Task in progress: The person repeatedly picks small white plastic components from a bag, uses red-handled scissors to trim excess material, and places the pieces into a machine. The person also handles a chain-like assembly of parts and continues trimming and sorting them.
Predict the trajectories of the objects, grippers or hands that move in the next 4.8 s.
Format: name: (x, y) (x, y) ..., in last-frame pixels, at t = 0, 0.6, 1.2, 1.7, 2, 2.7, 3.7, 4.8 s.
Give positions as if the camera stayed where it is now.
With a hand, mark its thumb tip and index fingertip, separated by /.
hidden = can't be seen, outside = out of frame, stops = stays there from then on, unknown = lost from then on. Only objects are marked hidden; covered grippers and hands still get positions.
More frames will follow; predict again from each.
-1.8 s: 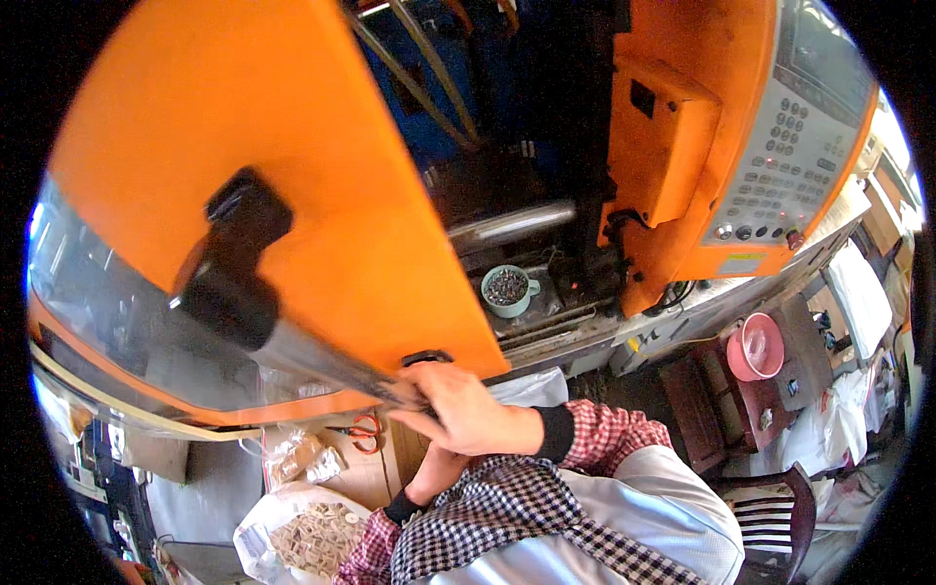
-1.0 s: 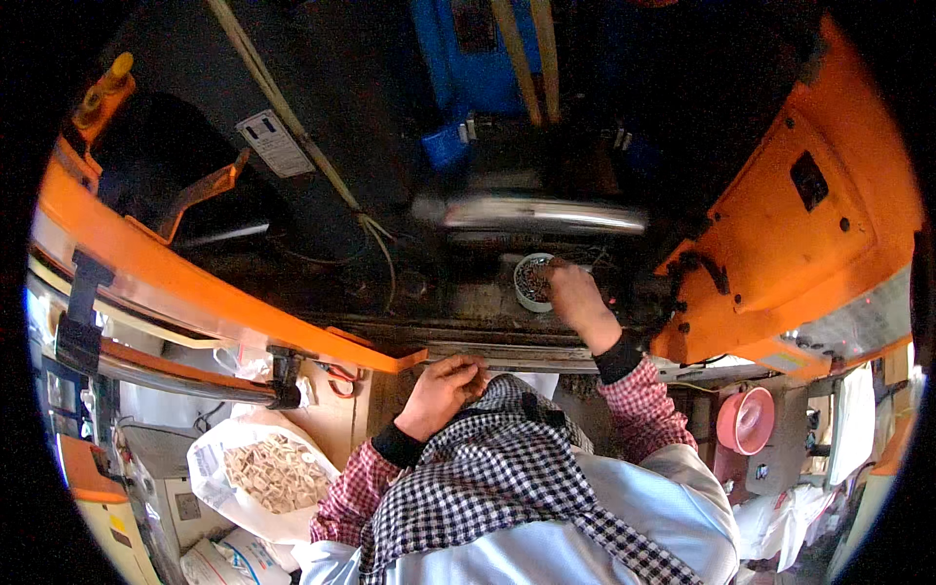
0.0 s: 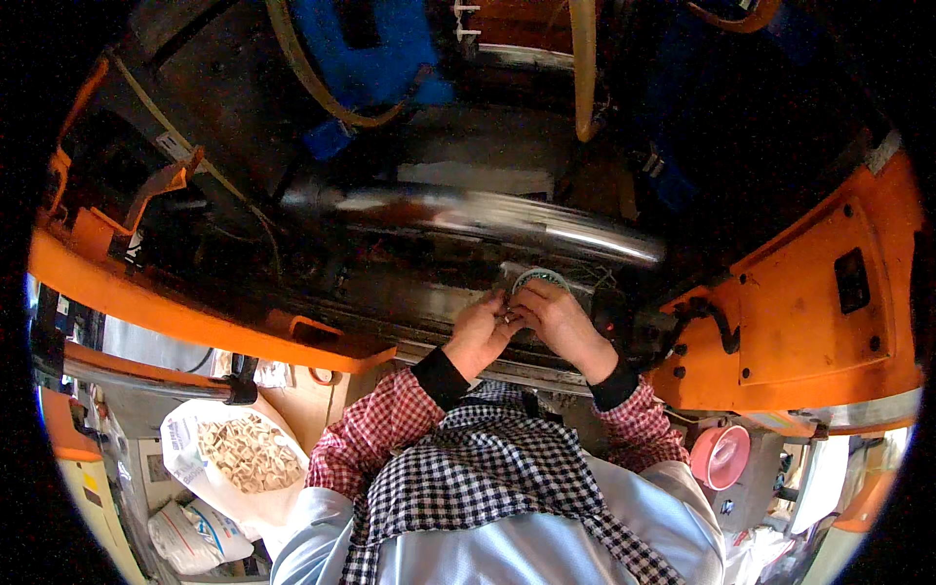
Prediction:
handful of small metal inserts: (506, 312) (487, 313) (417, 357) (434, 333) (428, 324) hidden (409, 307) hidden
left hand: (496, 296)/(506, 293) (475, 292)/(484, 297) (412, 336)/(423, 340) (432, 307)/(440, 320) (418, 303)/(434, 306) (402, 318)/(424, 318) (401, 279)/(428, 294) (409, 324)/(424, 314)
right hand: (523, 311)/(520, 302) (550, 299)/(547, 288) (479, 89)/(481, 86) (449, 320)/(449, 309) (445, 276)/(441, 268) (466, 38)/(472, 40) (418, 289)/(416, 273) (461, 19)/(467, 20)

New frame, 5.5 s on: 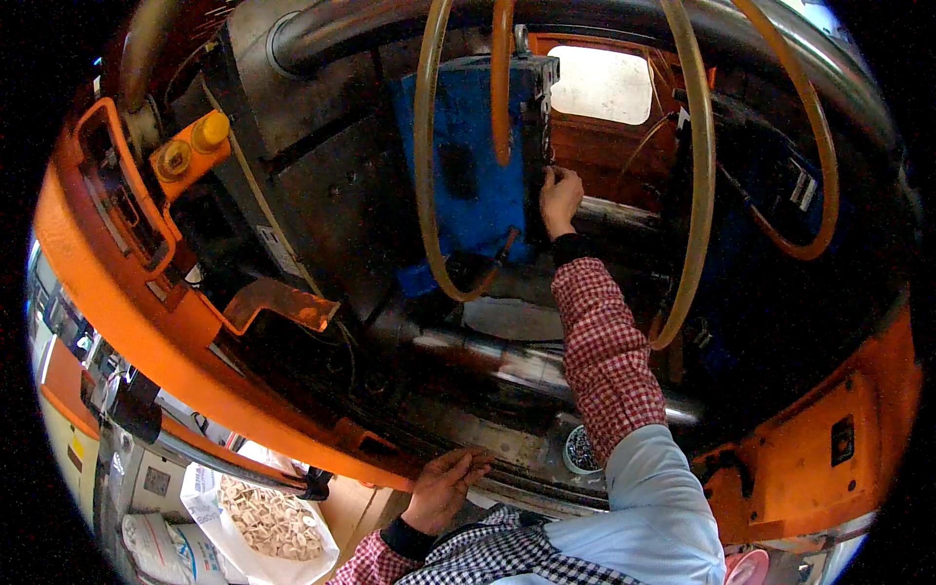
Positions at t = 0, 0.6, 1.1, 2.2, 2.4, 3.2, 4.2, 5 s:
left hand: (467, 457)/(481, 451) (463, 438)/(472, 439) (473, 429)/(492, 439) (481, 476)/(484, 456) (476, 455)/(488, 457) (463, 434)/(489, 445) (469, 461)/(480, 463) (491, 541)/(497, 546)
right hand: (549, 173)/(553, 171) (480, 351)/(483, 342) (506, 384)/(508, 376) (550, 160)/(554, 141) (553, 178)/(553, 163) (565, 209)/(567, 205) (551, 122)/(554, 112) (583, 254)/(587, 248)

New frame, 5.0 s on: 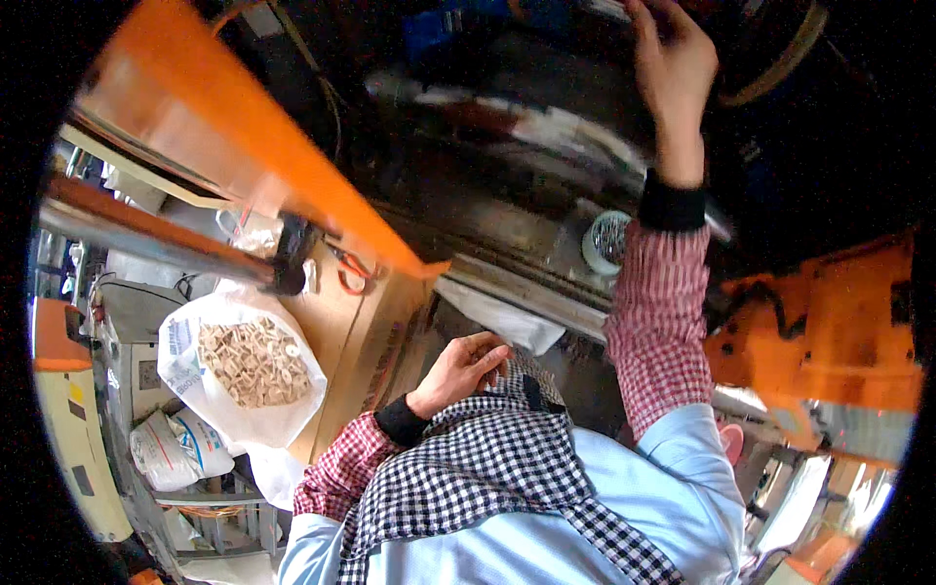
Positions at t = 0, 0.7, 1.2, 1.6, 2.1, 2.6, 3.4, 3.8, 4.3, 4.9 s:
white plastic runner with disc parts: hidden hidden hidden hidden hidden hidden (418, 369) (344, 386) (314, 417) (290, 430)
left hand: (505, 349)/(510, 358) (439, 421)/(439, 427) (444, 414)/(443, 420) (453, 408)/(451, 414) (453, 396)/(448, 400) (452, 382)/(452, 383) (393, 380)/(396, 378) (325, 407)/(344, 407) (332, 410)/(327, 401) (302, 421)/(303, 410)
right hand: (649, 2)/(652, 2) (544, 329)/(552, 315) (559, 336)/(562, 326) (546, 321)/(552, 313) (538, 264)/(543, 260) (539, 262)/(542, 258) (450, 376)/(444, 376) (368, 369)/(360, 369) (376, 400)/(333, 370) (334, 399)/(301, 378)

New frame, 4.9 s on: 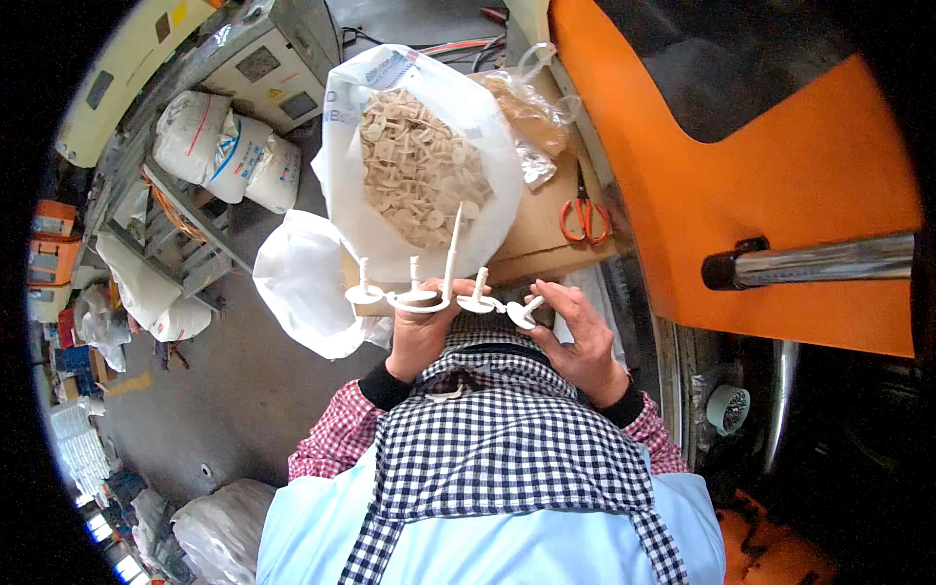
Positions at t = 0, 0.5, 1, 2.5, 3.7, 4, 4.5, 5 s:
orange sliding machine door: (739, 175) (739, 175) (739, 175) (739, 175) (739, 175) (739, 175) (739, 175) (778, 81)
white plastic runner with disc parts: (442, 297) (438, 290) (429, 283) (480, 295) (498, 332) (502, 332) (511, 322) (468, 181)
left hand: (459, 299)/(469, 291) (441, 305)/(447, 281) (427, 310)/(424, 258) (467, 303)/(477, 279) (458, 348)/(484, 322) (465, 350)/(488, 327) (465, 334)/(489, 312) (435, 205)/(435, 200)
right hand: (532, 325)/(542, 285) (424, 328)/(426, 243) (431, 304)/(421, 256) (492, 244)/(481, 246) (511, 242)/(487, 248) (495, 251)/(484, 260) (521, 240)/(494, 251) (736, 234)/(790, 249)

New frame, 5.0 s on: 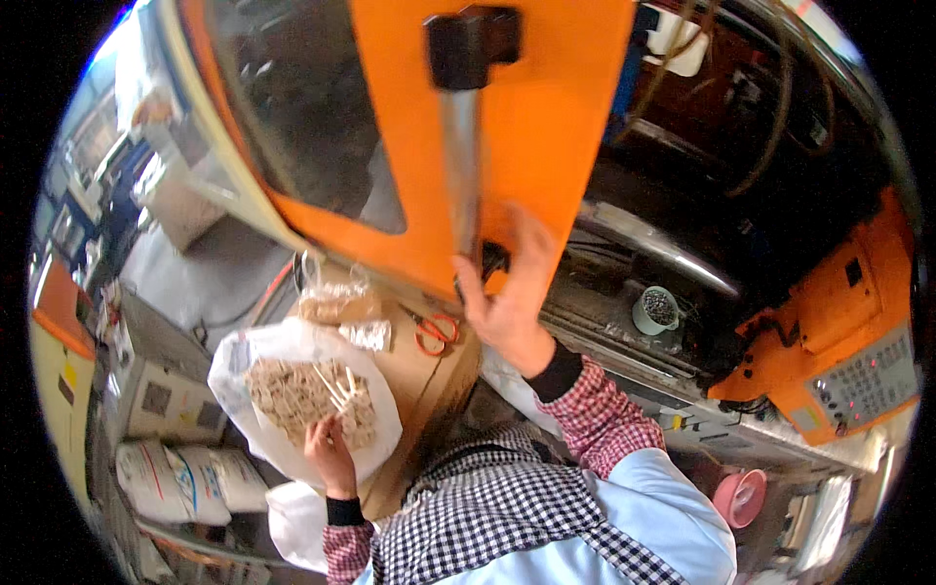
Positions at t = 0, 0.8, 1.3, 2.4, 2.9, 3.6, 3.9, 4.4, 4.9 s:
orange sliding machine door: (402, 139) (602, 87) (717, 178) (539, 321) stops
white plastic runner with disc parts: (338, 392) (408, 376) (466, 359) (379, 407) (339, 462) (322, 456) (355, 445) (327, 463) (312, 447)
left hand: (334, 423)/(332, 420) (404, 393)/(408, 400) (456, 376)/(457, 383) (386, 423)/(391, 415) (358, 471)/(360, 462) (341, 470)/(348, 464) (353, 482)/(338, 467) (338, 469)/(344, 463) (338, 474)/(331, 466)
right hand: (463, 264)/(497, 225) (635, 327)/(657, 328) (789, 374)/(791, 377) (569, 393)/(575, 371) (389, 457)/(363, 442) (357, 458)/(344, 461) (355, 456)/(362, 458) (347, 467)/(346, 474) (317, 409)/(291, 398)

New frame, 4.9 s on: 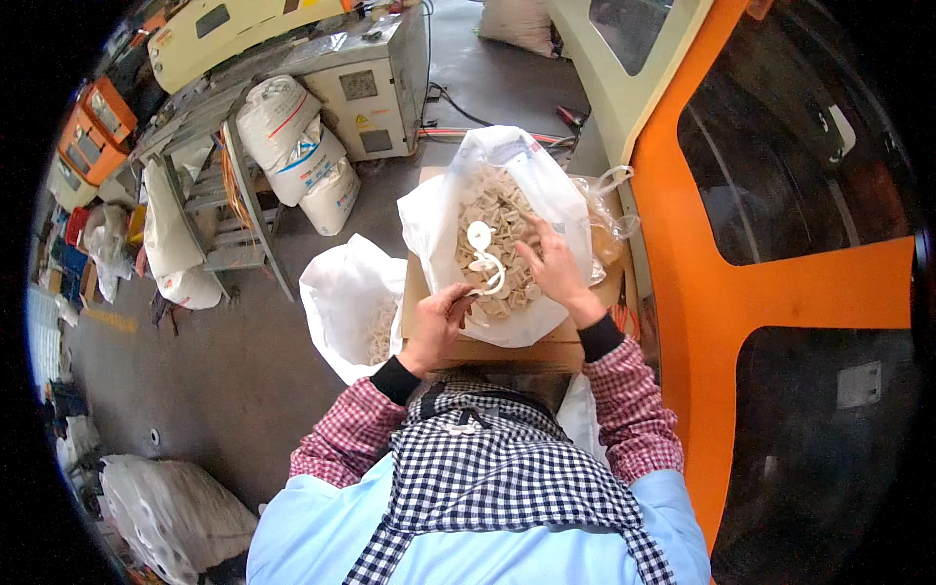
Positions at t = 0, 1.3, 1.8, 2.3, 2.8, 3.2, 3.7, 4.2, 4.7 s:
white plastic runner with disc parts: (486, 266) (479, 297) (471, 271) (491, 310) (506, 327) (385, 310) hidden hidden hidden
left hand: (473, 304)/(476, 293) (472, 308)/(482, 321) (476, 297)/(483, 309) (486, 320)/(492, 330) (486, 335)/(487, 337) (376, 324)/(367, 312) (401, 297)/(380, 267) (576, 459)/(617, 453) outside
right hand: (521, 253)/(518, 223) (516, 333)/(507, 312) (506, 285)/(504, 270) (511, 336)/(503, 326) (509, 330)/(511, 337) (530, 262)/(540, 278) (552, 296)/(543, 299) (567, 421)/(592, 395) (627, 540)/(624, 531)

